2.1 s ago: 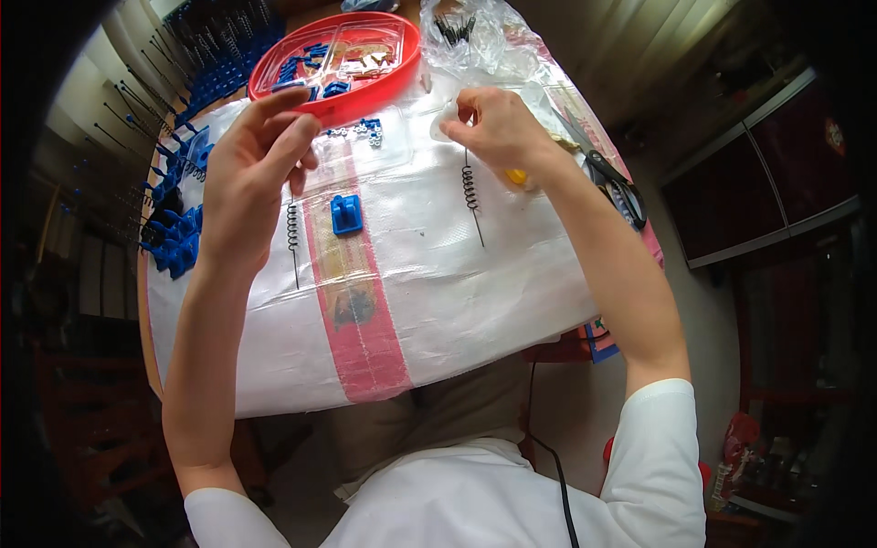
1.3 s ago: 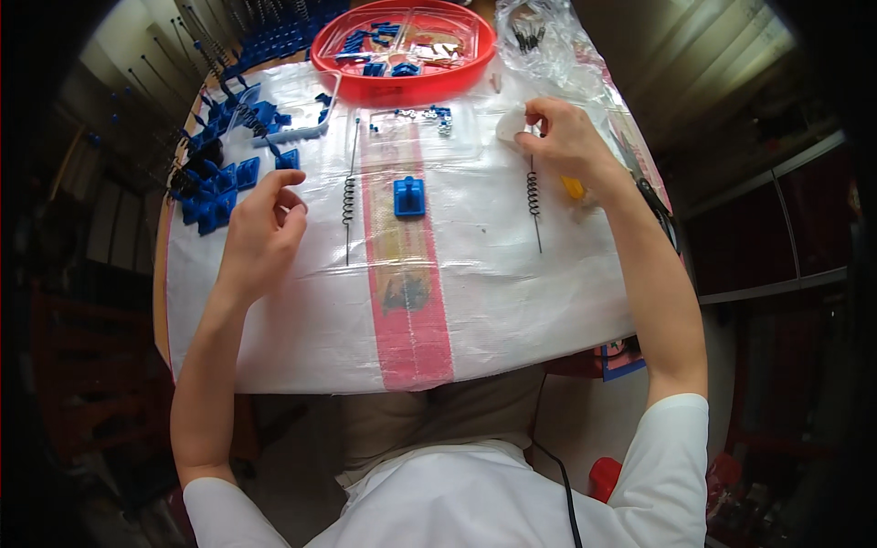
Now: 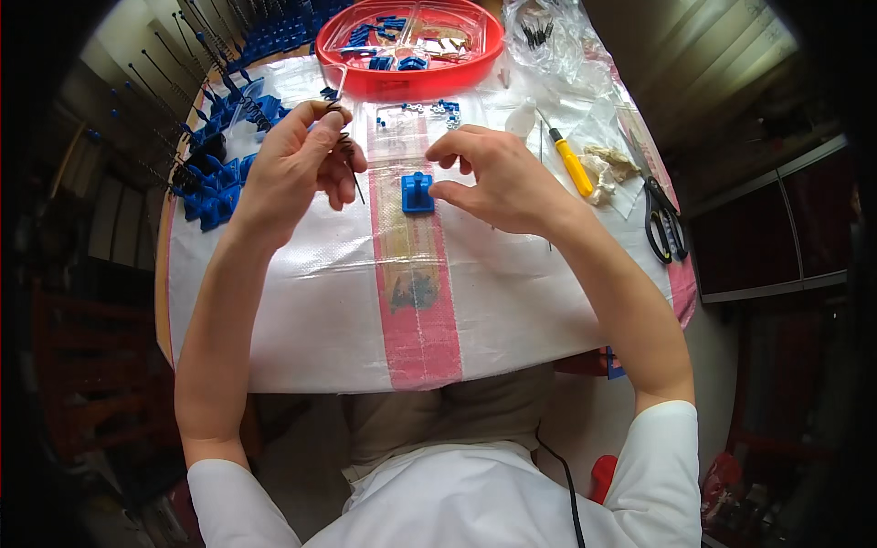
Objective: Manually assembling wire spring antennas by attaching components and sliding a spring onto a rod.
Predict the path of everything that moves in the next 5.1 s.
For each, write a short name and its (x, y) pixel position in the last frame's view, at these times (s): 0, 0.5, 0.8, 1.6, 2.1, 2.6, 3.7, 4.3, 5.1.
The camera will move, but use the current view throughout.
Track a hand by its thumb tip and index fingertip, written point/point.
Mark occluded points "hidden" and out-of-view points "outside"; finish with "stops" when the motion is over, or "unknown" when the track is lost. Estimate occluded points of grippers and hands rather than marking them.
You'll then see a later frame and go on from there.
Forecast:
black coiled wire antenna rod: (340, 134) (366, 141) (362, 147) (361, 144) (356, 136) (309, 86) (364, 151) (375, 148) (344, 146)
left hand: (342, 121)/(353, 124) (390, 165)/(394, 161) (388, 170)/(392, 168) (385, 167)/(392, 165) (381, 164)/(389, 149) (341, 126)/(348, 102) (386, 177)/(393, 158) (397, 175)/(403, 162) (375, 168)/(375, 154)
right hand: (440, 186)/(436, 158) (425, 194)/(424, 183) (423, 197)/(427, 189) (431, 196)/(425, 186) (431, 212)/(425, 187) (430, 201)/(423, 180) (435, 211)/(430, 178) (473, 170)/(464, 130) (343, 104)/(333, 102)

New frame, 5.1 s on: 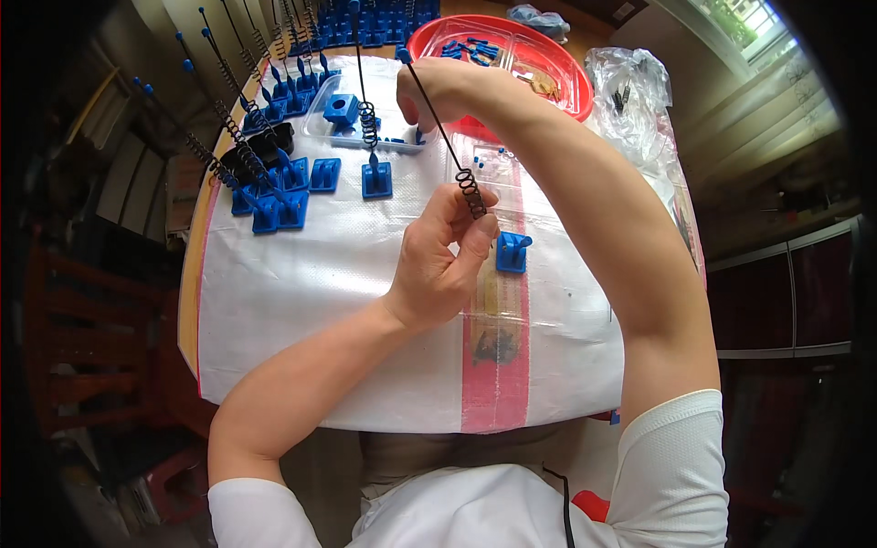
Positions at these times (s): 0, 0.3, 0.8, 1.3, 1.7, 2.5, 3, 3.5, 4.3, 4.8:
black coiled wire antenna rod: (470, 193) (476, 190) (474, 186) (474, 189) (464, 186) (472, 199) (475, 205) (478, 218) (491, 201) (517, 138)
small blue plastic sleeve: hidden hidden hidden (542, 216) (564, 218) (548, 242) (547, 244) (543, 246) (534, 239) (538, 194)
left hand: (492, 222)/(490, 205) (490, 219)/(491, 203) (492, 217)/(497, 202) (491, 219)/(499, 194) (484, 213)/(498, 193) (476, 209)/(504, 194) (485, 217)/(511, 206) (502, 232)/(522, 216) (513, 228)/(527, 205) (538, 181)/(544, 154)
right hand: (434, 125)/(422, 118) (430, 120)/(422, 114) (520, 128)/(520, 119) (543, 226)/(542, 214) (556, 231)/(551, 215) (546, 258)/(550, 238) (547, 259)/(547, 238) (548, 260)/(543, 242) (537, 271)/(550, 241) (522, 257)/(536, 225)

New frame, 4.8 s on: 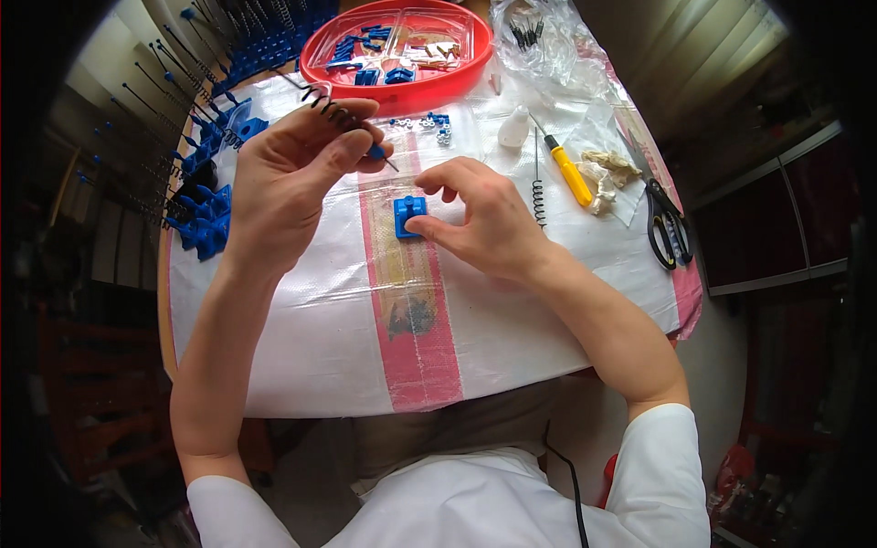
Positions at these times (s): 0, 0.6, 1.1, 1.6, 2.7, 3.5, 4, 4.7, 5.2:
black coiled wire antenna rod: (330, 110) (350, 138) (378, 155) (383, 158) (392, 166) (394, 154) (390, 156) (399, 161) (408, 162)
small blue plastic sleeve: (374, 152) (386, 175) (399, 187) (400, 191) hidden hidden hidden hidden hidden
left hand: (362, 140)/(372, 112) (373, 164)/(378, 136) (388, 179)/(400, 153) (395, 182)/(404, 159) (400, 190)/(405, 171) (403, 186)/(409, 171) (399, 186)/(403, 174) (401, 187)/(411, 175) (408, 190)/(416, 158)
right hand: (418, 221)/(423, 184) (414, 212)/(412, 199) (409, 216)/(414, 209) (411, 213)/(414, 206) (411, 213)/(406, 201) (413, 206)/(409, 195) stops

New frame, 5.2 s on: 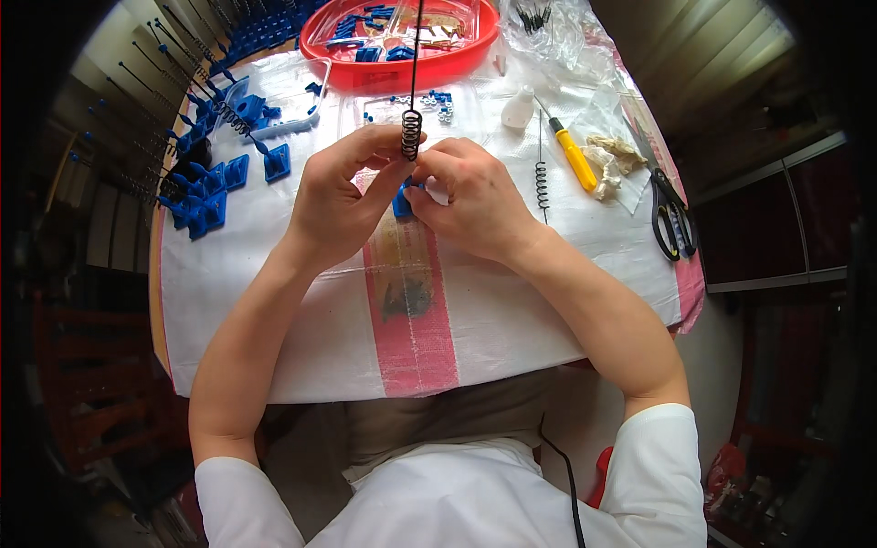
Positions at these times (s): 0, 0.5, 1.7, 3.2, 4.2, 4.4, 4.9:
black coiled wire antenna rod: (411, 136) (398, 127) (378, 90) (382, 123) (382, 132) (356, 116) (350, 122)
blue plastic antenna base: (404, 201) (403, 196) (406, 195) (421, 192) (407, 202) (401, 199) (400, 200)
small blue plastic sleeve: hidden hidden (390, 141) (389, 174) (391, 179) (371, 166) (379, 166)
left hand: (409, 166)/(420, 132) (403, 159)/(413, 132) (385, 129)/(387, 86) (389, 153)/(402, 134) (387, 158)/(394, 139) (369, 144)/(375, 124) (363, 151)/(374, 116)
right hand: (418, 192)/(415, 174) (418, 189)/(423, 181) (421, 192)/(425, 183) (423, 186)/(424, 174) (412, 197)/(416, 185) (405, 197)/(410, 182) (402, 202)/(410, 180)

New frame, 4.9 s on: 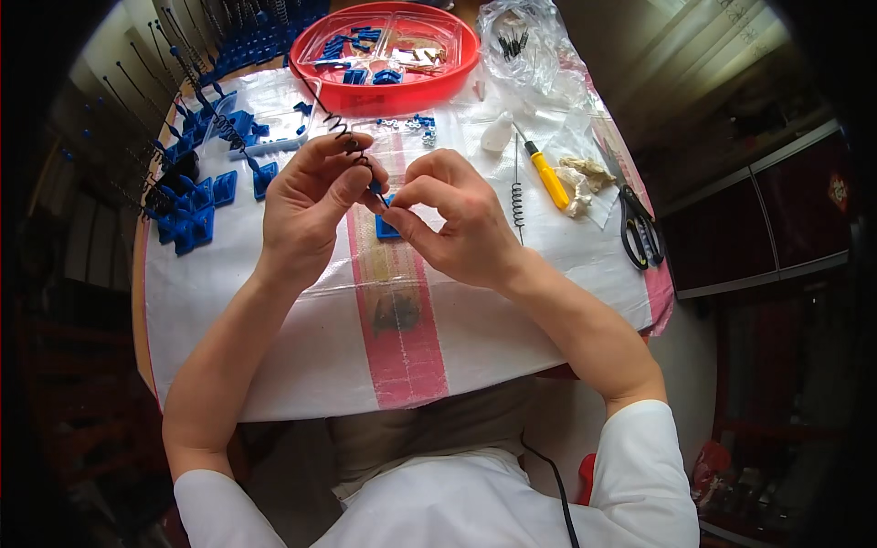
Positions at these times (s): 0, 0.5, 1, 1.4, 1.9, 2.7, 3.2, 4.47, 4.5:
black coiled wire antenna rod: (348, 142) (322, 126) (344, 135) stops
small blue plastic sleeve: (374, 186) (355, 169) (360, 183) stops
white glue bottle with long nozzle: (497, 134) (497, 134) (497, 134) (497, 134) (500, 133) (494, 215) (497, 239) (530, 230) (531, 231)
left hand: (361, 172)/(370, 138) (346, 157)/(355, 137) (358, 165)/(367, 151) stops
right hand: (393, 221)/(401, 200) (394, 226)/(407, 195) (399, 220)/(398, 198) (535, 149)/(550, 134) (495, 141)/(513, 121) (486, 226)/(488, 212) (494, 253)/(491, 252) (534, 241)/(523, 234) (536, 242)/(526, 236)

